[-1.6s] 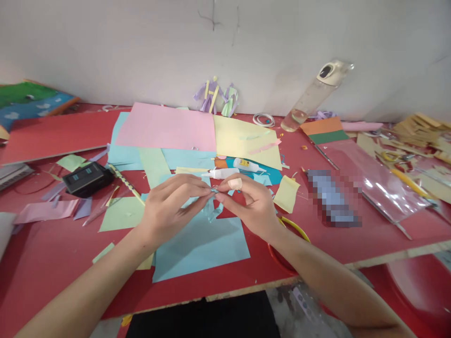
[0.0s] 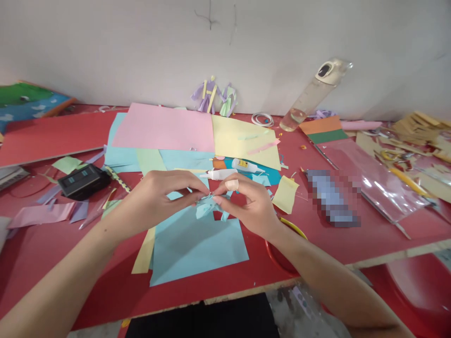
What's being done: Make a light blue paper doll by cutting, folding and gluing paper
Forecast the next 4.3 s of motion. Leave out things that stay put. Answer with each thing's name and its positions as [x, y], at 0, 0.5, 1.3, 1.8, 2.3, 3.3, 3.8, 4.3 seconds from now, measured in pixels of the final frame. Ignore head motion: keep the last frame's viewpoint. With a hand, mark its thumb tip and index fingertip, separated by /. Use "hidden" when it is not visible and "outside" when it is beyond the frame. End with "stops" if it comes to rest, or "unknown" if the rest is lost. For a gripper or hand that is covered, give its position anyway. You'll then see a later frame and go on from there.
light blue paper doll: [209, 207] [206, 215] [206, 220] [212, 245] [214, 250] [214, 230] [209, 217] [210, 216]
left hand: [203, 195]/[210, 198] [206, 198]/[209, 209] [199, 202]/[205, 204] [207, 212]/[210, 216] [204, 213]/[212, 218] [197, 206]/[204, 210] [204, 201]/[205, 197] [207, 198]/[206, 200]
right hand: [215, 198]/[215, 200] [215, 205]/[214, 205] [214, 207]/[214, 208] [217, 221]/[216, 218] [216, 223]/[215, 217] [212, 212]/[209, 205] [212, 204]/[211, 200] [212, 202]/[212, 199]

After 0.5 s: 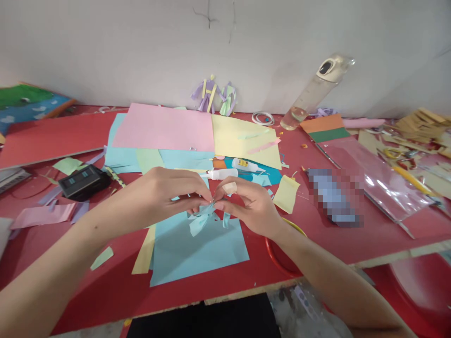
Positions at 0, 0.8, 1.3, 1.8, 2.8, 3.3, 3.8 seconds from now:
light blue paper doll: [206, 216] [206, 221] [212, 245] [214, 250] [214, 231] [210, 218] [210, 216]
left hand: [205, 198]/[209, 209] [199, 202]/[205, 204] [207, 212]/[210, 217] [203, 213]/[211, 219] [196, 206]/[204, 210] [204, 202]/[205, 198] [207, 198]/[206, 200]
right hand: [215, 205]/[214, 205] [214, 207]/[214, 208] [217, 221]/[216, 218] [216, 223]/[215, 218] [212, 213]/[209, 205] [212, 205]/[212, 200] [212, 202]/[212, 199]

